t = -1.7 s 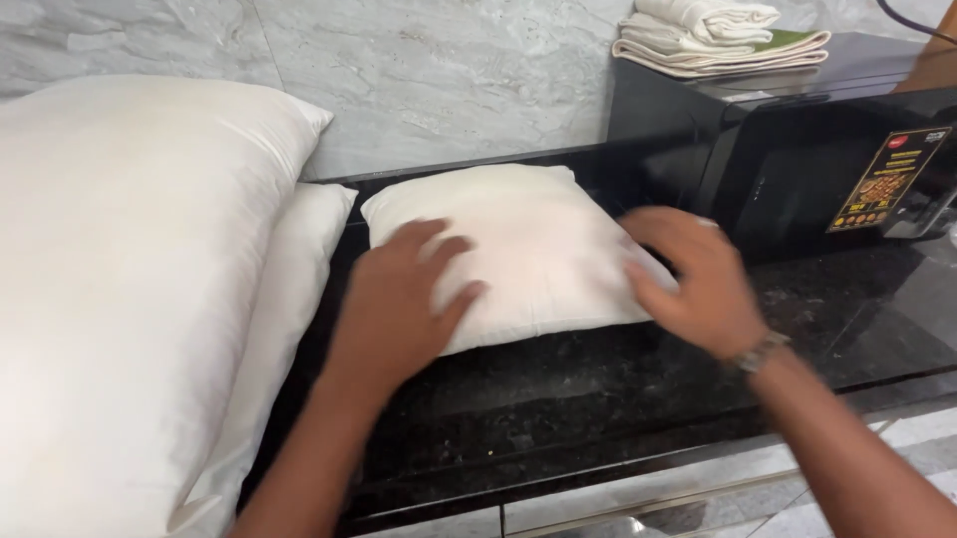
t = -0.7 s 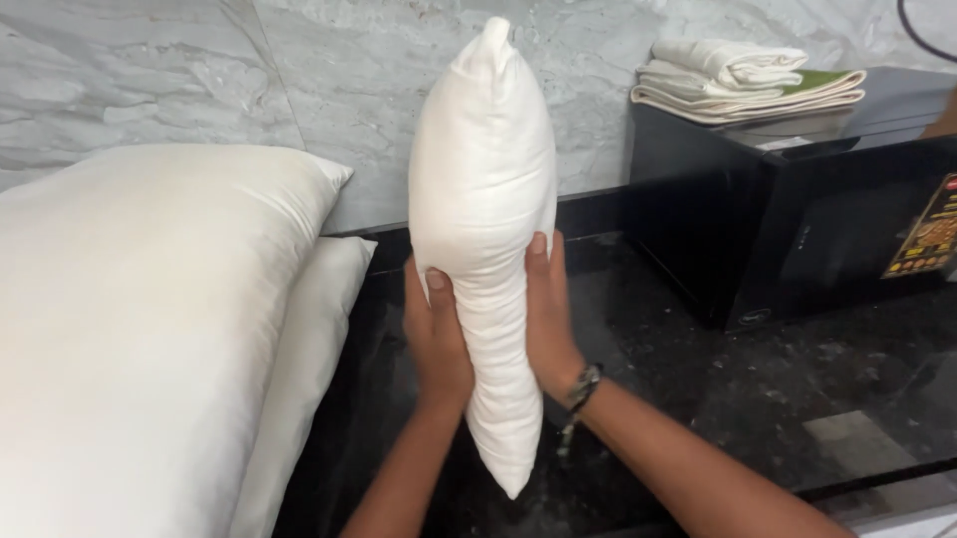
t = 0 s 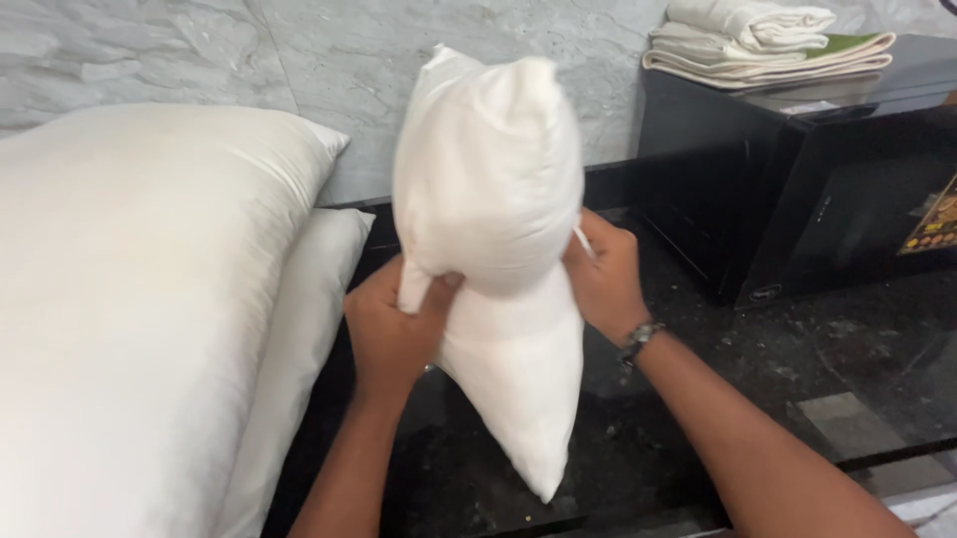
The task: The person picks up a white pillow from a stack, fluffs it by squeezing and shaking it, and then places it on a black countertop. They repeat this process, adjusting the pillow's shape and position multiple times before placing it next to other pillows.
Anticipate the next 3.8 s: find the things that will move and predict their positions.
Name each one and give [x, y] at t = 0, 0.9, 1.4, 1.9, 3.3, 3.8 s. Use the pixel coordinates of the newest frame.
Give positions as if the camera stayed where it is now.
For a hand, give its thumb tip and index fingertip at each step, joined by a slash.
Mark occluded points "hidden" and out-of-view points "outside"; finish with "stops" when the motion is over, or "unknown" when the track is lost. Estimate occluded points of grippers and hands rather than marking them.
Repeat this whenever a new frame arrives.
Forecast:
small square white pillow: [493, 269] [503, 261] [550, 270] [545, 258] [541, 207] [500, 242]
left hand: [452, 268]/[437, 258] [480, 271]/[467, 265] [567, 203]/[470, 135] [507, 244]/[483, 241] [467, 259]/[453, 223] [435, 229]/[400, 181]
right hand: [563, 227]/[553, 216] [529, 247]/[563, 217] [597, 206]/[578, 166] [586, 215]/[592, 195] [609, 246]/[657, 165] [534, 239]/[551, 179]

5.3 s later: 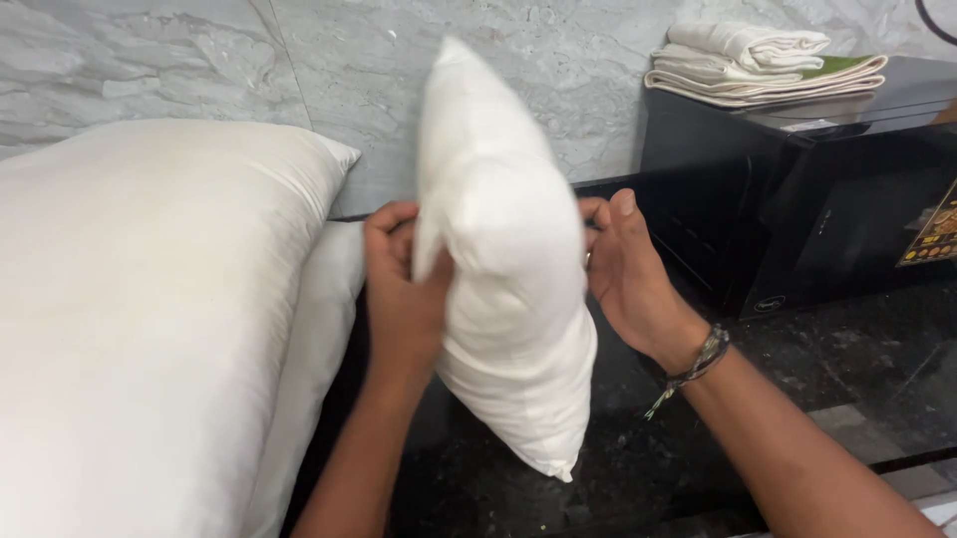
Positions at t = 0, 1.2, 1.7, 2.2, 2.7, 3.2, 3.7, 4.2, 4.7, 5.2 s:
small square white pillow: [505, 266] [508, 245] [512, 214] [519, 241] [523, 240] [519, 263] [501, 258] [501, 268] [492, 269] [488, 252]
left hand: [442, 240]/[422, 210] [493, 276]/[430, 195] [494, 326]/[434, 205] [509, 308]/[460, 233] [479, 318]/[457, 262] [510, 286]/[448, 198] [465, 280]/[434, 263] [434, 248]/[401, 197] [457, 265]/[435, 249] [394, 242]/[406, 230]
right hand: [632, 206]/[559, 224] [567, 257]/[541, 225] [557, 281]/[566, 193] [538, 293]/[541, 238] [563, 311]/[568, 206] [537, 297]/[555, 197] [545, 268]/[568, 237] [551, 216]/[530, 187] [516, 266]/[532, 235] [568, 239]/[550, 224]

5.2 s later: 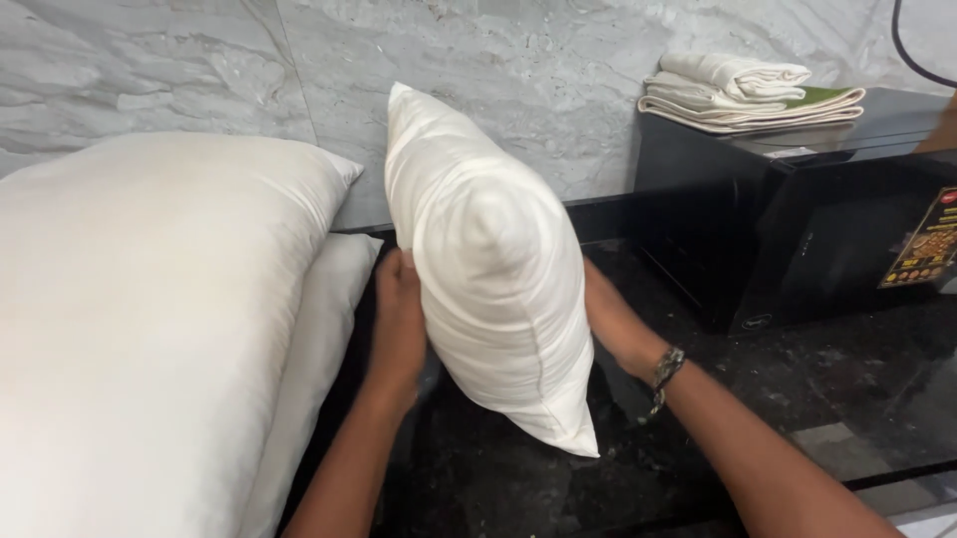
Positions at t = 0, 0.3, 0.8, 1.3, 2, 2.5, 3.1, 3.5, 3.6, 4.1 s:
small square white pillow: [493, 269] [516, 229] [503, 284] [482, 296] [500, 262] [501, 266] [501, 267] [513, 284] [514, 272] [519, 288]
left hand: [405, 257]/[414, 245] [439, 266]/[424, 223] [433, 294]/[431, 250] [427, 284]/[389, 254] [513, 347]/[467, 288] [494, 345]/[433, 261] [457, 322]/[443, 288] [464, 281]/[436, 243] [486, 283]/[424, 221] [507, 313]/[480, 250]
right hand: [572, 258]/[553, 244] [562, 281]/[551, 255] [559, 275]/[551, 240] [518, 355]/[547, 217] [551, 262]/[567, 234] [524, 337]/[524, 282] [532, 308]/[543, 279] [570, 263]/[579, 219] [558, 268]/[566, 212] [533, 313]/[532, 265]

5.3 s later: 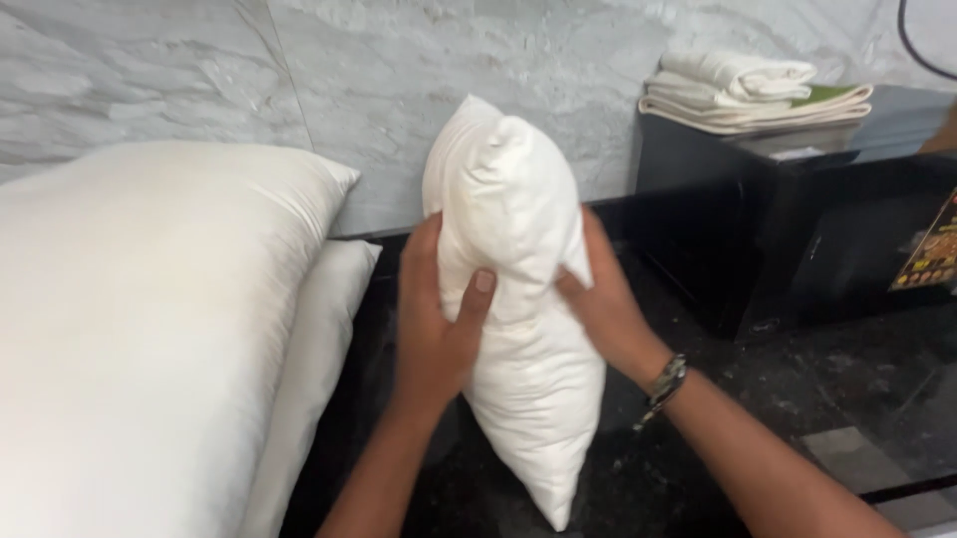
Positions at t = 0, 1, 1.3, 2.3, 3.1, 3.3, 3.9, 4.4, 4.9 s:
small square white pillow: [516, 299] [511, 316] [513, 311] [506, 301] [511, 280] [523, 295] [507, 271] [528, 264] [529, 277]
left hand: [485, 273]/[441, 218] [486, 279]/[459, 224] [473, 277]/[464, 253] [418, 260]/[438, 245] [441, 290]/[429, 248] [436, 318]/[430, 301] [510, 376]/[459, 282] [478, 337]/[460, 302] [466, 372]/[453, 315]
right hand: [551, 263]/[565, 196] [517, 275]/[511, 220] [520, 259]/[516, 227] [568, 231]/[538, 224] [540, 285]/[548, 244] [567, 343]/[550, 283] [533, 368]/[536, 297] [557, 322]/[566, 285] [600, 356]/[582, 264]

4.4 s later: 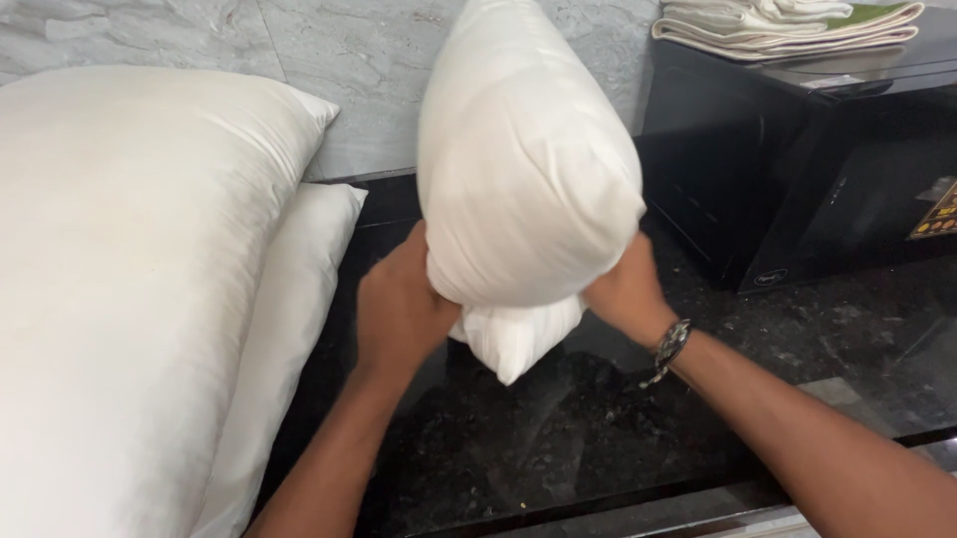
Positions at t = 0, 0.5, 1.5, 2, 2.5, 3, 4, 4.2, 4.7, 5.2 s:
small square white pillow: [526, 194] [527, 208] [507, 245] [469, 251] [436, 253] [436, 253] [436, 253] [436, 253] [436, 253] [389, 243]
long white pillow: [132, 291] [132, 291] [132, 291] [132, 291] [132, 291] outside [512, 201] [519, 230] [550, 217] [554, 226]
left hand: [469, 273]/[449, 234] [455, 309]/[443, 250] [537, 364]/[518, 362] [434, 342]/[373, 235] unknown
right hand: [556, 260]/[567, 220] [601, 296]/[587, 197] [612, 213]/[609, 190] [551, 248]/[580, 205] [527, 253]/[543, 218] [487, 285]/[494, 241] [674, 178]/[635, 169] [630, 169]/[645, 95] [395, 192]/[406, 182] [414, 181]/[429, 171]

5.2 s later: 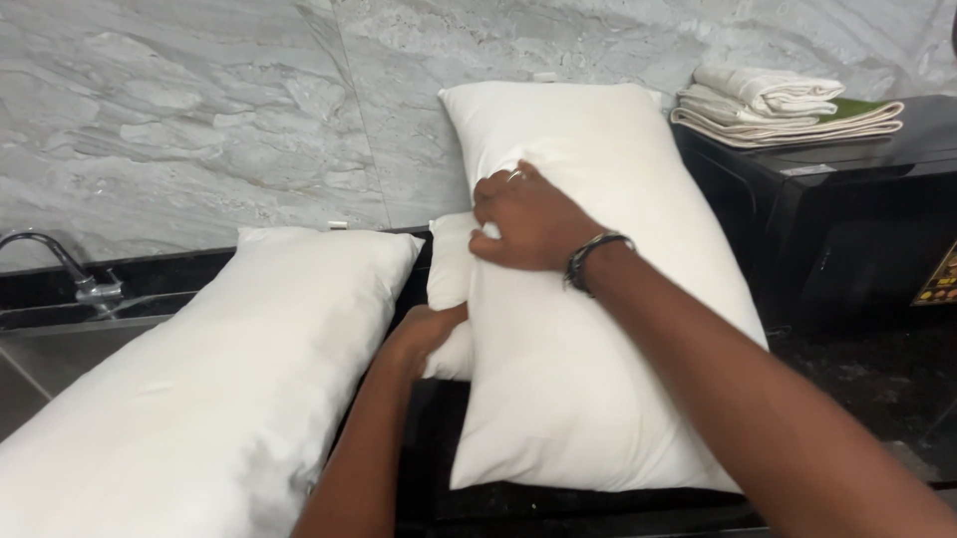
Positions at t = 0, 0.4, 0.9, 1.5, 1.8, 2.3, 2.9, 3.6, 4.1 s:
small square white pillow: [450, 291] [411, 255] [270, 215] [278, 224] [276, 227] [306, 226] stops
long white pillow: [595, 284] [600, 300] [597, 356] [591, 346] [590, 353] [607, 354] [608, 339] [595, 347] [595, 347]
left hand: [463, 292]/[443, 297] [359, 185]/[355, 187] [102, 188]/[102, 185] [406, 276]/[381, 210] [389, 241]/[354, 197] [570, 390]/[528, 307] [539, 336]/[552, 326] [507, 434]/[493, 367] [599, 375]/[600, 338]
right hand: [478, 243]/[490, 234] [506, 197]/[515, 190] [478, 330]/[477, 317] [478, 325]/[477, 318] [482, 314]/[484, 308] [644, 267]/[659, 254] [654, 260]/[652, 251] [564, 288]/[562, 253] [567, 292]/[566, 253]

